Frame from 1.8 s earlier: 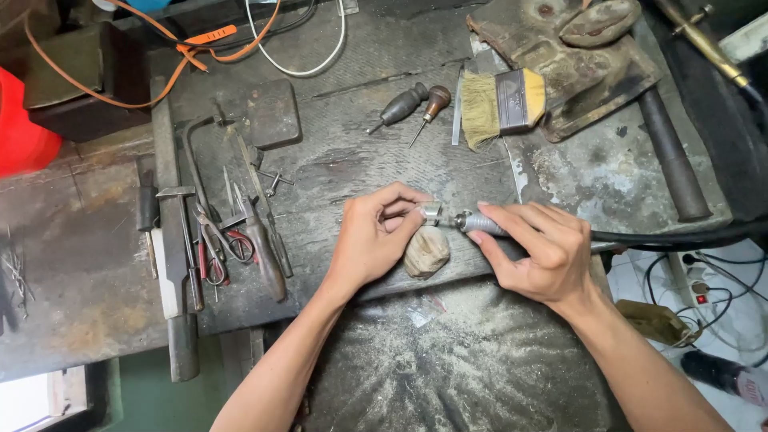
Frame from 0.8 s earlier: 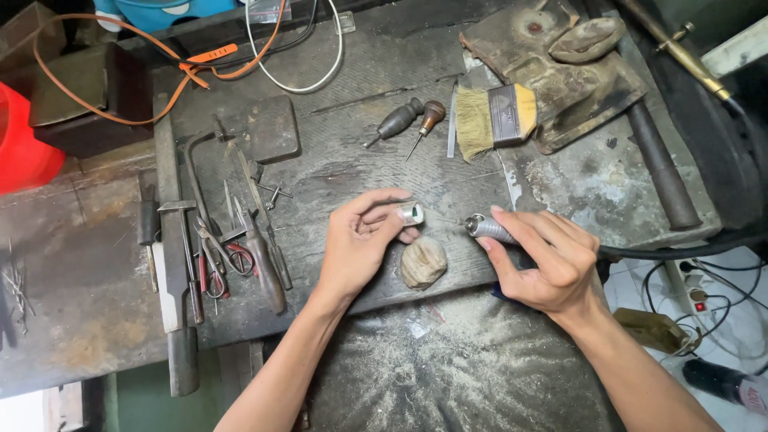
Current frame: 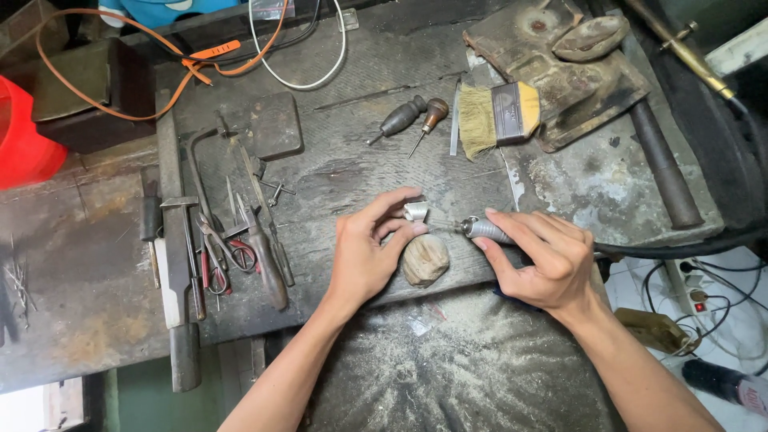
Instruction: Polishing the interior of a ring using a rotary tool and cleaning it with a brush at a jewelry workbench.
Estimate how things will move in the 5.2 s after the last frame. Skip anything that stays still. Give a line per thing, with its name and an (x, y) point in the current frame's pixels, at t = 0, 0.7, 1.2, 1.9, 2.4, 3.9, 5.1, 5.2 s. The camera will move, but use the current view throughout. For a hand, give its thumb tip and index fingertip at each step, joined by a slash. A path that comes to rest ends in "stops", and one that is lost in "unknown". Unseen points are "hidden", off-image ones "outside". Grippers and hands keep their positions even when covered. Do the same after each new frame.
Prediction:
left hand: (424, 225)/(418, 187) (427, 228)/(428, 199) (427, 228)/(428, 201) (428, 228)/(430, 201) (428, 228)/(430, 203) (426, 230)/(427, 202) (429, 228)/(428, 196) (430, 227)/(429, 195)

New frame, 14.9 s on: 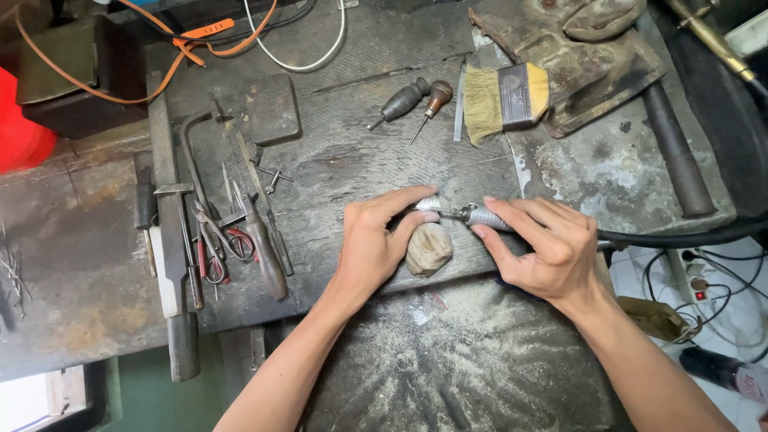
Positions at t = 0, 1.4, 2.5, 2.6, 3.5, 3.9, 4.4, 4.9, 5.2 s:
left hand: (435, 213)/(436, 192) (424, 206)/(422, 185) (431, 210)/(438, 189) (431, 210)/(438, 190) (433, 211)/(440, 196) stops

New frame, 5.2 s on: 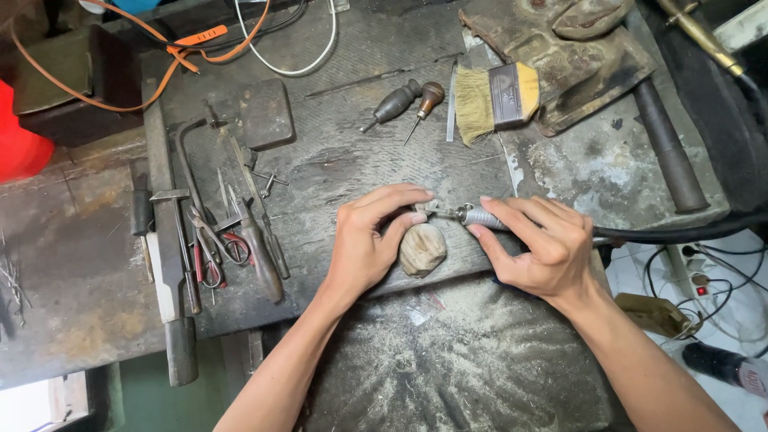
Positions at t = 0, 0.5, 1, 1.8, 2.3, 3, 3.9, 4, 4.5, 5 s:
left hand: (425, 213)/(433, 199) (422, 213)/(429, 198) (422, 213)/(428, 185) (421, 214)/(428, 197) (420, 215)/(427, 197) (421, 215)/(427, 196) (419, 213)/(428, 190) (420, 212)/(431, 193) (418, 212)/(435, 200) (418, 213)/(435, 201)

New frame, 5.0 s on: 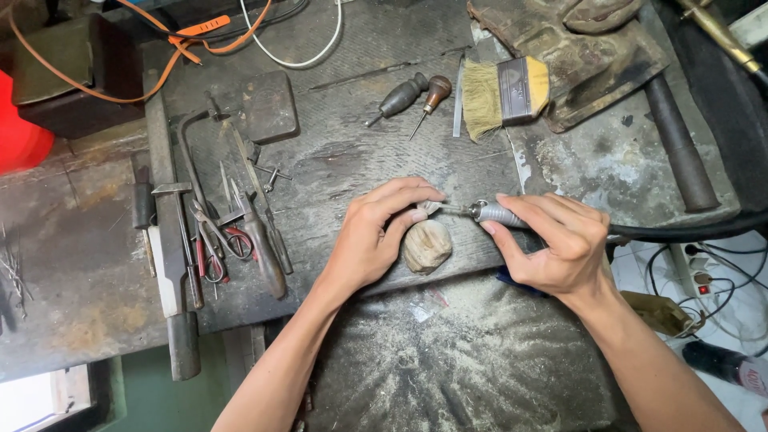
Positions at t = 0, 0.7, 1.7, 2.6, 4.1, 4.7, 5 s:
silver ring with green stone: (430, 208) (420, 198) (414, 188) (425, 202) stops
left hand: (425, 208)/(442, 196) (426, 209)/(429, 184) (433, 209)/(421, 169) (430, 211)/(436, 189) (432, 210)/(438, 189) (431, 210)/(437, 189) (428, 211)/(427, 189)

